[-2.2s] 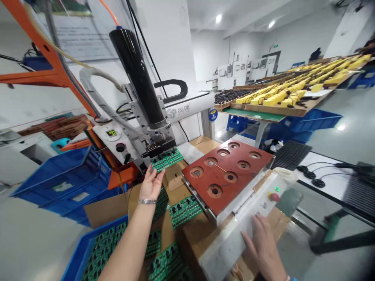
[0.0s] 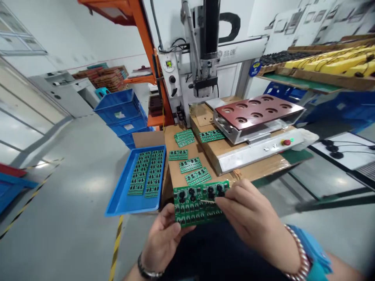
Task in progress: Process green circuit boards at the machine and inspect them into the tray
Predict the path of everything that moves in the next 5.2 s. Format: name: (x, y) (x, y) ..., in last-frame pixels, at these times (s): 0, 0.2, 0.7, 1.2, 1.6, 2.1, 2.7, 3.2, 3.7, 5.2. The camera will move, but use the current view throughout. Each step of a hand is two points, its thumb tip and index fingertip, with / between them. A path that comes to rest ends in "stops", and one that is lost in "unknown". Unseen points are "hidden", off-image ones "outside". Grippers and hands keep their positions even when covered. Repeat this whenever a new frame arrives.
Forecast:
thin wooden stick: (208, 201) (206, 201) (207, 196) (207, 200) (206, 201) (206, 200) (208, 200) (210, 196) (209, 197) (210, 193)
left hand: (180, 224)/(175, 207) (181, 222)/(176, 205) (182, 222)/(177, 205) (184, 219)/(181, 204) (185, 220)/(182, 204) (186, 222)/(184, 206) (185, 219)/(182, 203) (186, 221)/(183, 204) (187, 222)/(185, 206) (187, 224)/(184, 208)
right hand: (227, 205)/(218, 203) (223, 204)/(213, 203) (223, 197)/(213, 197) (222, 199)/(213, 199) (222, 199)/(213, 200) (222, 199)/(214, 201) (226, 199)/(217, 201) (227, 194)/(218, 194) stops

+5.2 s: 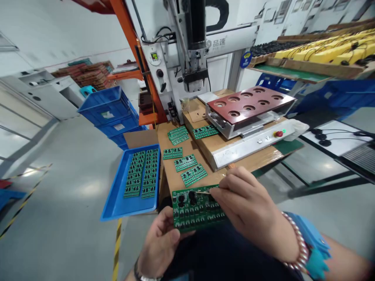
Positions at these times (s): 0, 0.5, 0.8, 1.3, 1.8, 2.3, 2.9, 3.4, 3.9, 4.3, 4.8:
thin wooden stick: (204, 193) (203, 196) (206, 194) (196, 201) (192, 200) (192, 200) (193, 202) (192, 198) (191, 202) (192, 204) (193, 204)
left hand: (180, 229)/(178, 212) (179, 230)/(175, 210) (180, 230)/(178, 211) (182, 234)/(181, 214) (182, 237)/(182, 222) (182, 237)/(181, 222) (181, 235)/(182, 215) (182, 236)/(182, 218) (181, 236)/(182, 217) (181, 235)/(182, 215) (180, 233)/(181, 214)
right hand: (219, 195)/(211, 198) (219, 197)/(211, 198) (220, 196)/(212, 200) (211, 201)/(203, 205) (210, 202)/(203, 207) (208, 200)/(202, 207) (211, 201)/(206, 209) (209, 198)/(205, 207) (207, 202)/(201, 209) (208, 203)/(202, 211) (209, 204)/(203, 212)

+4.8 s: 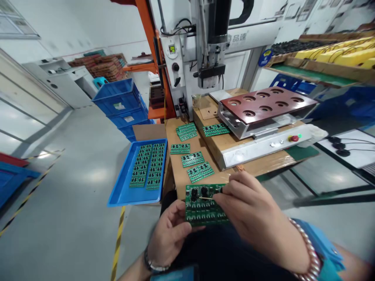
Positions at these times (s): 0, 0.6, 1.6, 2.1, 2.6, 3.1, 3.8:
thin wooden stick: (206, 198) (207, 198) (232, 192) (233, 189) (231, 193) (231, 192) (229, 190)
left hand: (192, 225)/(192, 207) (190, 224)/(191, 207) (180, 221)/(180, 198) (183, 221)/(182, 198) (182, 219)/(179, 195) (181, 219)/(181, 197) (186, 223)/(184, 201)
right hand: (223, 200)/(217, 207) (224, 202)/(221, 212) (253, 198)/(241, 199) (253, 194)/(239, 193) (251, 197)/(239, 199) (252, 197)/(237, 198) (250, 195)/(238, 195)

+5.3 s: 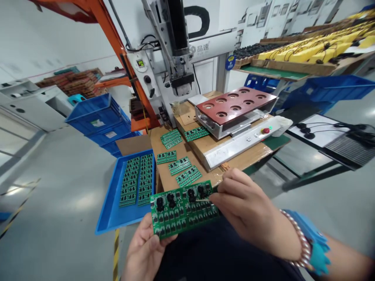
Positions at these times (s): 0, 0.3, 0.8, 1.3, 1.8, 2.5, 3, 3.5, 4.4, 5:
thin wooden stick: (203, 200) (203, 196) (206, 195) (207, 192) (211, 188) (213, 189) (213, 191) (213, 195) (209, 194) (212, 193)
left hand: (159, 233)/(159, 211) (162, 232)/(160, 211) (159, 232)/(156, 210) (158, 233)/(155, 208) (157, 233)/(154, 210) (154, 232)/(153, 209) stops
right hand: (220, 200)/(211, 206) (222, 196)/(210, 201) (223, 195)/(213, 200) (225, 194)/(215, 198) (230, 191)/(219, 195) (230, 191)/(221, 195) (231, 192)/(221, 197) (229, 195)/(227, 205) (227, 194)/(220, 203) (229, 193)/(222, 201)

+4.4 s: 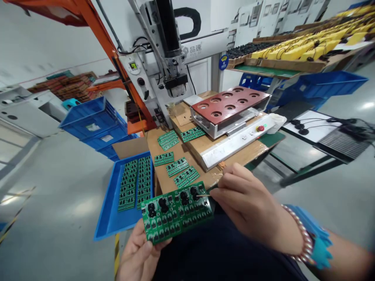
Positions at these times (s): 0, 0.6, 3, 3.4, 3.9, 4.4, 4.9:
green circuit board: (177, 213) (174, 212) (125, 212) stops
green circuit board: (177, 166) (177, 166) (180, 168) (174, 166) (183, 187) (194, 195) (195, 197)
thin wooden stick: (203, 195) (206, 193) (183, 169) (211, 173) (192, 188) (191, 193) (187, 193)
left hand: (151, 236)/(149, 212) (150, 234)/(148, 212) (170, 173)/(171, 173) (165, 168)/(166, 168) (167, 200)/(162, 200) (181, 214)/(175, 213) (183, 216)/(176, 215)
right hand: (221, 194)/(214, 203) (223, 193)/(216, 202) (189, 170)/(188, 171) (221, 176)/(217, 176) (207, 189)/(199, 190) (206, 195)/(199, 197) (202, 194)/(196, 197)

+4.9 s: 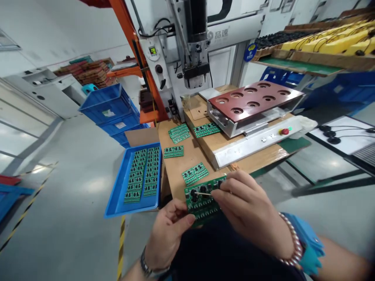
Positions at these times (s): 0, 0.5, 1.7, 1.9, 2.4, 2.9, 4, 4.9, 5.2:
green circuit board: (211, 198) (209, 200) (209, 203) (211, 205) (222, 215) (223, 217) (219, 214) (215, 211) (216, 210)
thin wooden stick: (203, 194) (205, 195) (206, 193) (207, 195) (206, 197) (207, 196) (206, 199) (203, 202) (203, 204)
left hand: (196, 216)/(188, 214) (194, 215)/(187, 213) (195, 218)/(187, 216) (195, 220)/(188, 219) (195, 221)/(193, 221) (196, 223)/(194, 222) (194, 223)/(189, 221) (193, 220)/(188, 217) (194, 223)/(189, 217)
right hand: (220, 197)/(213, 199) (221, 197)/(213, 200) (223, 194)/(215, 197) (225, 193)/(215, 196) (220, 192)/(223, 197) (220, 186)/(226, 192) (219, 199)/(230, 204) (221, 209)/(224, 209) (218, 212)/(223, 210)

